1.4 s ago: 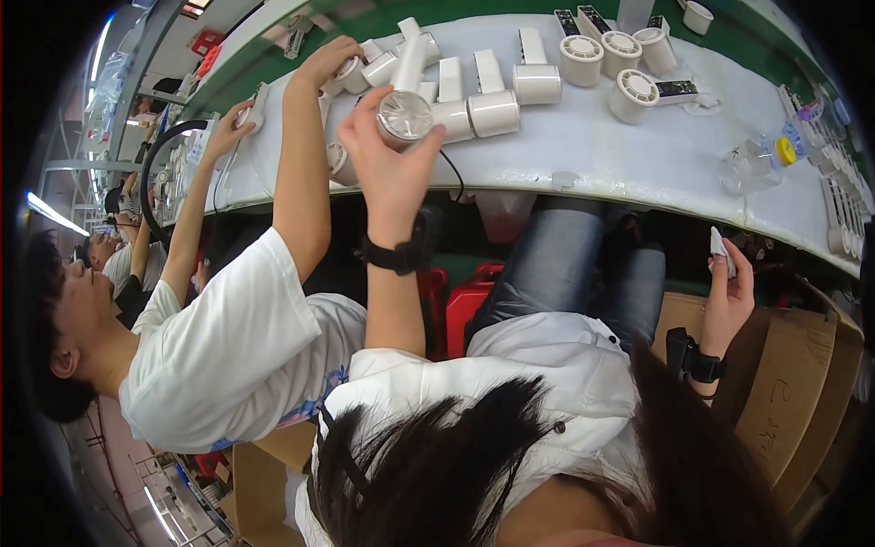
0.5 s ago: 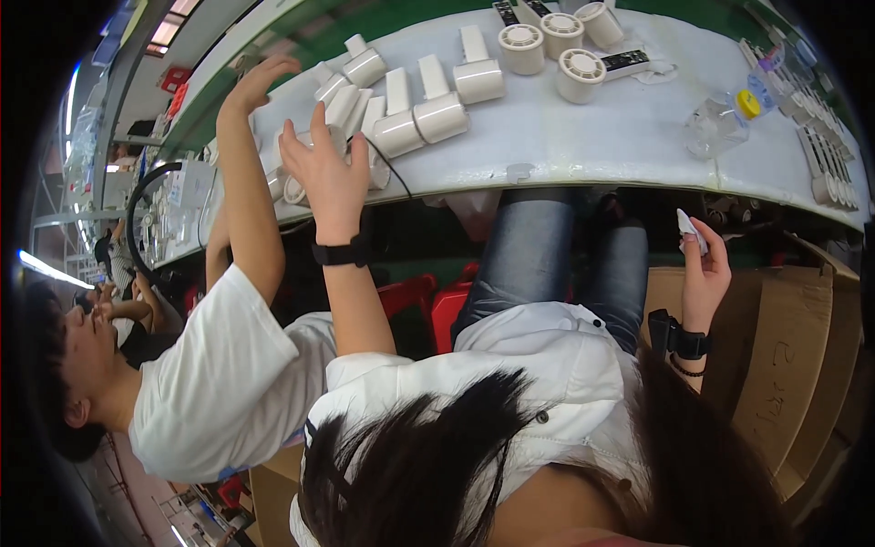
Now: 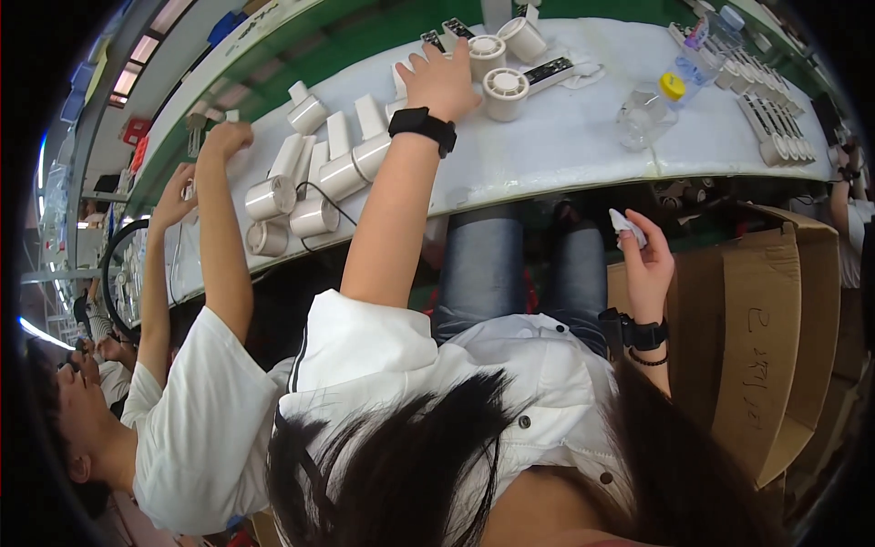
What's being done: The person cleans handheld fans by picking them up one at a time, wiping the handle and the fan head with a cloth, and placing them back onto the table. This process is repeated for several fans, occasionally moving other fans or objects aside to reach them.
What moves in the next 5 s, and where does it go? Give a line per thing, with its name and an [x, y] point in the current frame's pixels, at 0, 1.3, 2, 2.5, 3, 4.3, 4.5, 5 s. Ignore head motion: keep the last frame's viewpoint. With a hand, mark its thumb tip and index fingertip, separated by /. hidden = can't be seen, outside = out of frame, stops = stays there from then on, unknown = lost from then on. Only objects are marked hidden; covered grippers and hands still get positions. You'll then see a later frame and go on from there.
white wiping cloth: [626, 227] [644, 241] [535, 206] [530, 255] [533, 273] [597, 209] [519, 234] [693, 214]
white handheld fan: hidden outside [558, 188] [546, 277] [535, 314] [518, 278] [498, 276] [581, 159]
left hand: [479, 97]/[463, 53] outside [463, 223]/[471, 158] [480, 297]/[475, 212] [541, 367]/[481, 246] [411, 294]/[446, 198] [425, 288]/[452, 207] [497, 182]/[532, 113]
right hand: [629, 232]/[633, 212] [645, 245]/[649, 232] [564, 222]/[559, 197] [548, 277]/[540, 264] [564, 290]/[547, 274] [611, 236]/[623, 210] [576, 243]/[571, 231] [714, 219]/[731, 203]

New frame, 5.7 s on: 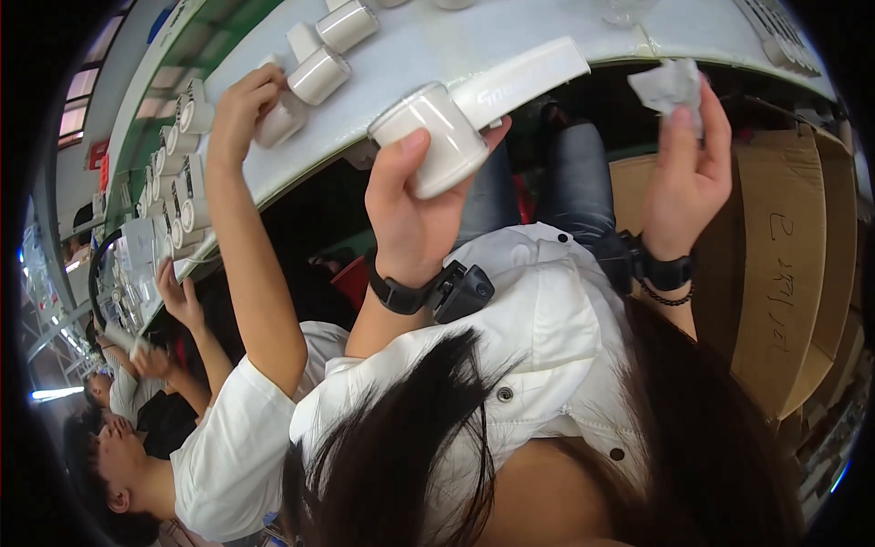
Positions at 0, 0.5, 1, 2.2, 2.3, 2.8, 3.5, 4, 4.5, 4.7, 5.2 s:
white wiping cloth: [670, 89] [523, 132] [519, 138] [571, 110] [604, 104] [545, 131] [571, 110] [558, 142] [609, 73] [613, 101] [626, 128]
white handheld fan: [458, 120] [482, 149] [478, 158] [528, 160] [536, 151] [565, 184] [536, 195] [528, 193] [467, 180] [238, 135] [214, 176]
left hand: [406, 129]/[446, 86] [436, 186]/[451, 114] [459, 205]/[443, 121] [543, 223]/[519, 147] [539, 206]/[549, 174] [566, 273]/[537, 143] [555, 271]/[511, 161] [546, 265]/[504, 159] [482, 246]/[432, 144] [296, 146]/[227, 126] [240, 177]/[200, 185]
right hand: [682, 115]/[691, 85] [578, 152]/[538, 125] [572, 149]/[543, 119] [580, 132]/[582, 95] [591, 130]/[588, 97] [583, 138]/[581, 122] [583, 153]/[567, 125] [581, 155]/[561, 134] [629, 80]/[624, 59] [641, 101]/[637, 85] [644, 125]/[640, 113]

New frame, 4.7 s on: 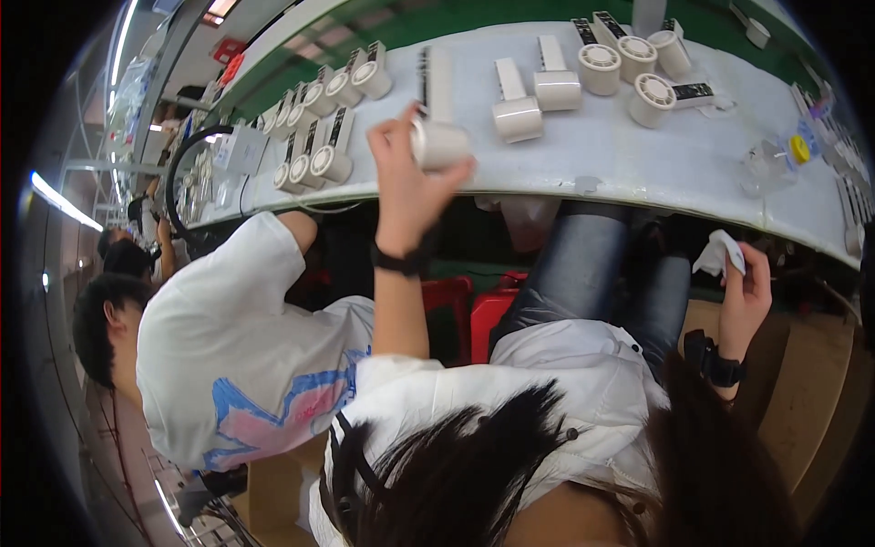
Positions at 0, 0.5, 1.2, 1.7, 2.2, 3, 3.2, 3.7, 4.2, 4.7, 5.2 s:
white wiping cloth: [719, 254] [716, 277] [709, 278] [705, 280] [615, 223] [704, 228] [685, 199] [677, 179] [678, 172] [672, 167] [677, 177]
white handheld fan: [437, 126] [368, 139] stops
white handheld fan: [515, 108] [515, 108] [524, 101] [512, 145] [583, 239] [511, 123] stops
white handheld fan: hidden hidden hidden hidden outside outside outside outside [473, 65] stops
white handheld fan: [755, 30] [755, 30] [755, 30] [755, 30] [755, 30] [755, 30] [755, 30] [755, 30] [755, 30] outside outside
left hand: [475, 165]/[426, 110] [388, 155]/[349, 138] [556, 150]/[535, 91] [527, 162]/[509, 135] [532, 251]/[555, 201] [499, 64]/[480, 28] [511, 2]/outside [513, 7]/outside outside outside [492, 32]/[524, 8]
right hand: [738, 262]/[741, 248] [731, 280]/[732, 269] [725, 281]/[729, 264] [712, 290]/[722, 270] [653, 231]/[648, 209] [719, 230]/[719, 217] [706, 196]/[706, 184] [700, 175]/[701, 162] [697, 172]/[696, 158] [689, 183]/[692, 164] [700, 176]/[700, 160]

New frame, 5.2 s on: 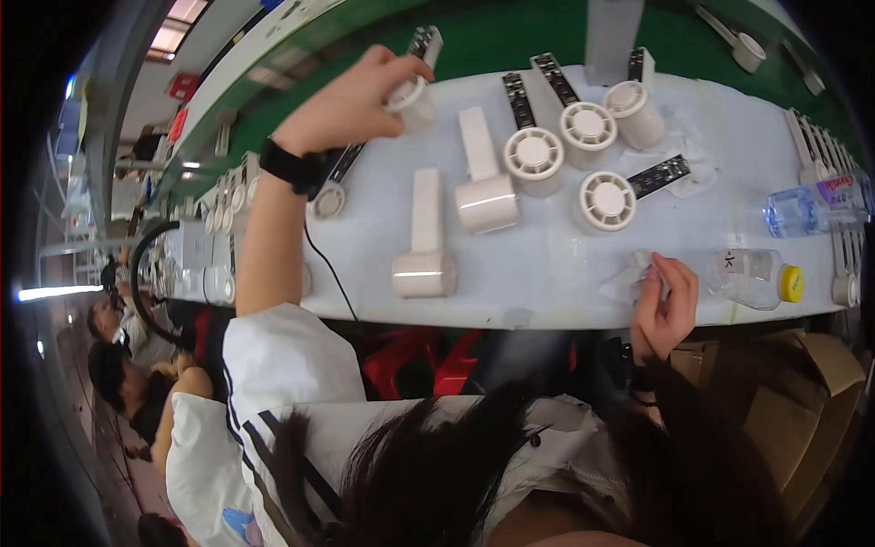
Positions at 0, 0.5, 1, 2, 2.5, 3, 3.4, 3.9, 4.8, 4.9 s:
white wiping cloth: [629, 278] [631, 277] [618, 273] [723, 464] hidden hidden hidden [646, 281] [531, 398] [561, 381]
white handheld fan: [332, 189] [334, 185] [376, 204] stops
white handheld fan: [414, 89] [420, 149] stops
white handheld fan: [742, 48] [742, 48] [742, 48] [703, 41] [757, 211] [663, 356] [561, 314] [558, 305] [488, 409] [502, 419]
left hand: [393, 121]/[432, 72] [340, 207]/[327, 159] [418, 177]/[426, 124] [711, 63]/[719, 46] [698, 231]/[785, 194] [575, 372]/[679, 350] [540, 351]/[536, 307] [573, 335]/[562, 301] [451, 422]/[488, 356] [465, 434]/[501, 365]
right hand: [657, 272]/[659, 256] [657, 271]/[657, 253] [643, 273]/[645, 257] [599, 273]/[604, 255] unknown

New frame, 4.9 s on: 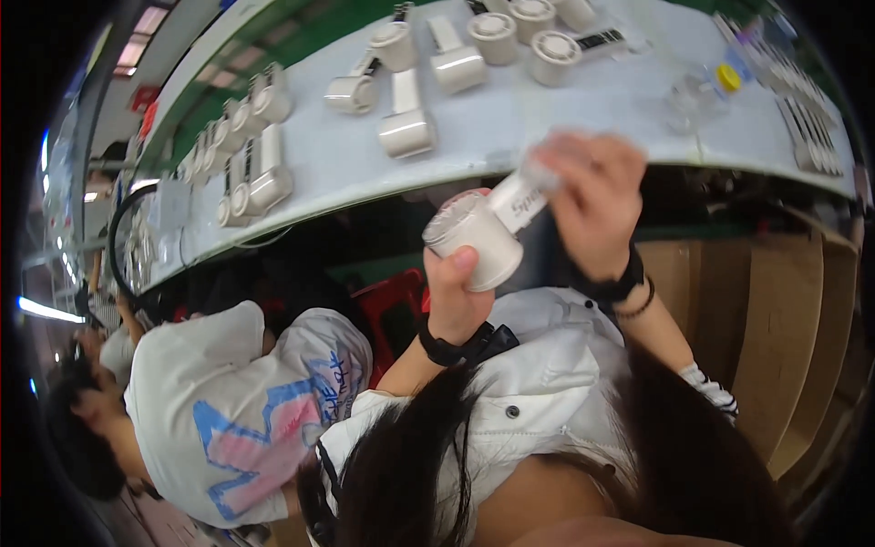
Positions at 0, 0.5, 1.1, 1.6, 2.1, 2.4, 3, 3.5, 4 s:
white wiping cloth: [543, 175] [546, 180] [618, 174] [610, 187] [635, 183] [668, 201] [592, 216] [594, 225] [622, 179]
white handheld fan: [492, 226] [489, 226] [479, 225] [473, 230] [535, 287] [564, 261] [554, 235] stops
left hand: [454, 249]/[481, 193] [449, 260]/[468, 191] [398, 253]/[452, 185] [374, 269]/[440, 189] [546, 349]/[530, 241] [568, 309]/[584, 270] [557, 278]/[573, 242] [542, 276]/[574, 263] [545, 283]/[582, 272]
right hand: [556, 194]/[536, 170] [568, 211]/[537, 186] [642, 169]/[646, 151] [632, 186]/[643, 166] [620, 197]/[631, 171] [658, 206]/[674, 178] [607, 225]/[593, 205] [597, 237]/[589, 219] [612, 183]/[627, 147]

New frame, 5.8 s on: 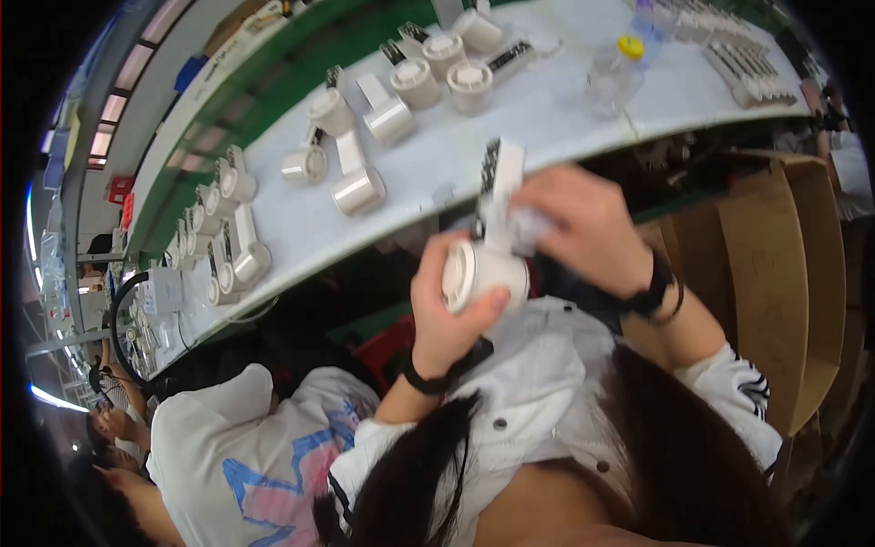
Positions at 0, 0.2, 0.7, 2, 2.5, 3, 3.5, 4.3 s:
white wiping cloth: [520, 222] [516, 213] [521, 224] [506, 167] [498, 214] [504, 194] [527, 148] [539, 145]
white handheld fan: [492, 246] [486, 252] [487, 262] [477, 263] [472, 281] [471, 248] [485, 162] [494, 152]
white handheld fan: hidden hidden hidden hidden hidden hidden [322, 15] [323, 53]
left hand: [506, 287]/[470, 234] [506, 295]/[465, 241] [511, 308]/[467, 249] [452, 306]/[469, 257] [443, 310]/[458, 255] [428, 255]/[471, 231] [354, 77]/[341, 89] [306, 71]/[321, 48]
right hand: [529, 250]/[513, 234] [531, 219]/[523, 199] [529, 240]/[523, 219] [572, 334]/[494, 236] [550, 289]/[504, 221] [521, 216]/[493, 186] [531, 176]/[507, 138] [544, 155]/[528, 136]

